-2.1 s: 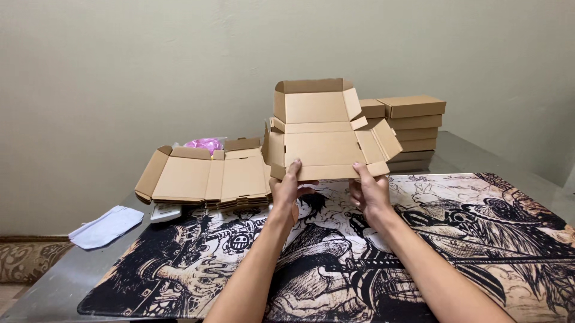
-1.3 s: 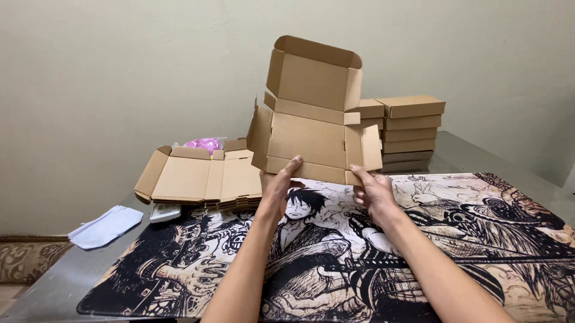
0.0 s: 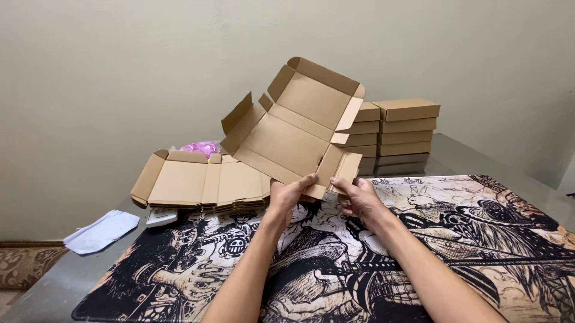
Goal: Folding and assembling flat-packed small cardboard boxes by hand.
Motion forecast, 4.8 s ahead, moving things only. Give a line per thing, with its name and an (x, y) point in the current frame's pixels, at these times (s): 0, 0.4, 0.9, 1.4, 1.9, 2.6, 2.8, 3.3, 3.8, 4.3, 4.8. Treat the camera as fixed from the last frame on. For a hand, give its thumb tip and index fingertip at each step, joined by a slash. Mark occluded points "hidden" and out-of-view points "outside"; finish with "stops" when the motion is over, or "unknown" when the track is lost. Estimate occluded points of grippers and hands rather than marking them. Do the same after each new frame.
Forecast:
unfolded brown cardboard box blank: (296, 127) (309, 119) (320, 124) (324, 126) (330, 129) (333, 134) (348, 137) (346, 140) (344, 138) stops
left hand: (316, 180)/(296, 181) (317, 169)/(301, 172) (315, 171)/(305, 175) (313, 169)/(305, 175) (305, 167)/(300, 174) (310, 165)/(301, 174) (319, 169)/(310, 177) (322, 169)/(309, 176) (320, 165)/(307, 171) (316, 167)/(305, 173) (313, 163)/(301, 170)
right hand: (330, 178)/(338, 184) (329, 182)/(337, 188) (337, 178)/(342, 184) (342, 172)/(348, 180) (338, 175)/(340, 178) (340, 173)/(343, 178) (343, 175)/(353, 173) (339, 175)/(348, 176) (349, 168)/(351, 176) (351, 166)/(358, 176) (358, 162)/(366, 174)

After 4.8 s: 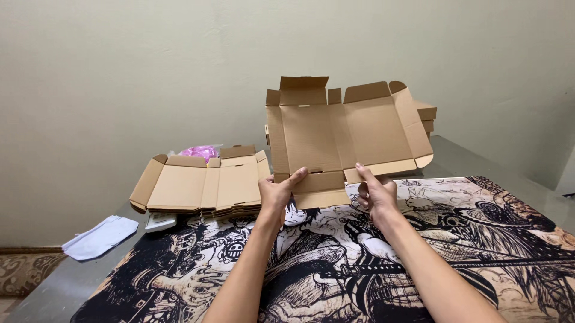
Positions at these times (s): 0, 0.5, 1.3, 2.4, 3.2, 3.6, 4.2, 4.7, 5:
unfolded brown cardboard box blank: (340, 137) (340, 139) (358, 133) (335, 139) (334, 138) (303, 140) (294, 140) (278, 143) (278, 143)
left hand: (310, 166)/(299, 173) (309, 165)/(298, 172) (312, 167)/(312, 175) (326, 183)/(329, 186) (336, 179)/(335, 190) (332, 171)/(341, 197) (317, 172)/(322, 181) (316, 171)/(310, 177) (318, 176)/(316, 185)
right hand: (355, 165)/(364, 176) (357, 169)/(360, 178) (368, 165)/(371, 177) (342, 171)/(345, 183) (347, 167)/(360, 183) (328, 171)/(338, 185) (331, 175)/(346, 183) stops

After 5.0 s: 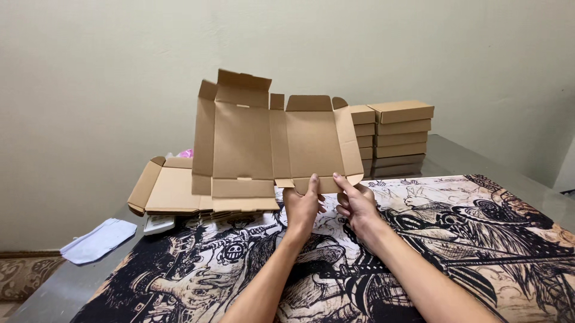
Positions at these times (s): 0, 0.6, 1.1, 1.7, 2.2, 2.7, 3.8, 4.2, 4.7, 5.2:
unfolded brown cardboard box blank: (275, 144) (267, 139) (265, 140) (267, 137) (267, 136) (280, 123) (301, 126) (310, 119) (310, 115) (311, 127)
left hand: (316, 176)/(314, 185) (308, 172)/(297, 178) (307, 169)/(291, 182) (311, 176)/(296, 186) (300, 167)/(284, 176) (314, 175)/(304, 178) (325, 181)/(315, 186) (315, 175)/(305, 176) (311, 174)/(300, 172) (313, 173)/(301, 173)
right hand: (331, 174)/(340, 185) (327, 176)/(335, 189) (329, 178)/(331, 191) (326, 180)/(330, 187) (316, 193)/(322, 196) (315, 192)/(320, 197) (342, 172)/(348, 180) (333, 178)/(339, 180) (343, 173)/(350, 176) (342, 170)/(351, 176)

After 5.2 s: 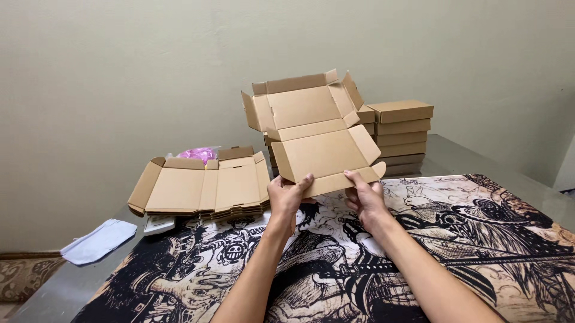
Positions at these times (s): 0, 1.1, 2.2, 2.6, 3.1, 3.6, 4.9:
unfolded brown cardboard box blank: (311, 127) (303, 124) (307, 117) (305, 120) (321, 118) (331, 130) (337, 145)
left hand: (313, 173)/(301, 173) (304, 170)/(291, 175) (306, 168)/(296, 168) (312, 168)/(296, 168) (315, 168)/(298, 170) (318, 165)/(299, 167) (294, 162)/(292, 173)
right hand: (342, 170)/(351, 176) (344, 168)/(348, 180) (345, 168)/(347, 178) (338, 171)/(341, 177) (342, 169)/(343, 175) (347, 164)/(350, 170) (356, 163)/(361, 171)

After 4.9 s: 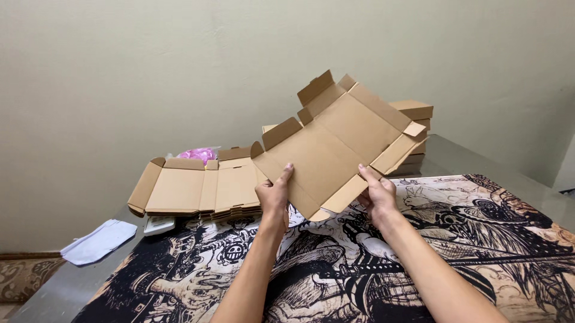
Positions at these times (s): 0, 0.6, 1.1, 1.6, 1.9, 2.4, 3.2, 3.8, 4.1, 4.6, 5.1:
unfolded brown cardboard box blank: (337, 145) (334, 149) (345, 146) (337, 140) (332, 137) (324, 134) (311, 137) (308, 136) (304, 136) stops
left hand: (294, 162)/(292, 173) (287, 161)/(286, 173) (334, 180)/(327, 181) (301, 170)/(303, 174) (299, 171)/(302, 175) (291, 171)/(292, 172) (286, 167)/(277, 175) (286, 167)/(271, 177) (282, 166)/(267, 179) (275, 166)/(261, 178) (272, 163)/(260, 173)
right hand: (356, 163)/(361, 172) (360, 168)/(369, 177) (367, 166)/(372, 179) (346, 162)/(361, 173) (353, 161)/(362, 175) (352, 165)/(358, 177) (341, 175)/(352, 183) (347, 174)/(363, 188) (354, 170)/(365, 181) (354, 170)/(361, 175) (351, 168)/(361, 171)

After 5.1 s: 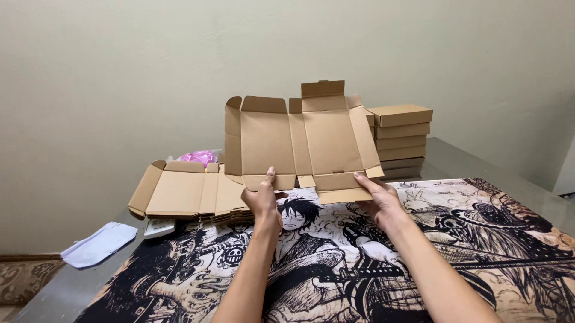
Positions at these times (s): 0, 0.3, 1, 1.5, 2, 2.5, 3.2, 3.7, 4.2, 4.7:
unfolded brown cardboard box blank: (303, 144) (303, 146) (289, 150) (284, 152) (285, 154) (294, 157) (305, 159) (326, 139) (314, 135) (318, 136)
left hand: (272, 169)/(259, 179) (273, 169)/(261, 180) (281, 175)/(259, 188) (285, 174)/(270, 186) (296, 183)/(272, 184) (298, 178)/(285, 180) (294, 167)/(291, 177) (320, 178)/(299, 173) (309, 180)/(302, 187) (305, 177)/(301, 182)
right hand: (350, 174)/(360, 177) (348, 178)/(361, 180) (336, 183)/(347, 180) (347, 179)/(351, 178) (338, 191)/(341, 190) (341, 181)/(345, 187) (357, 174)/(359, 177) (368, 171)/(372, 180) (344, 174)/(349, 182) (363, 172)/(368, 181)

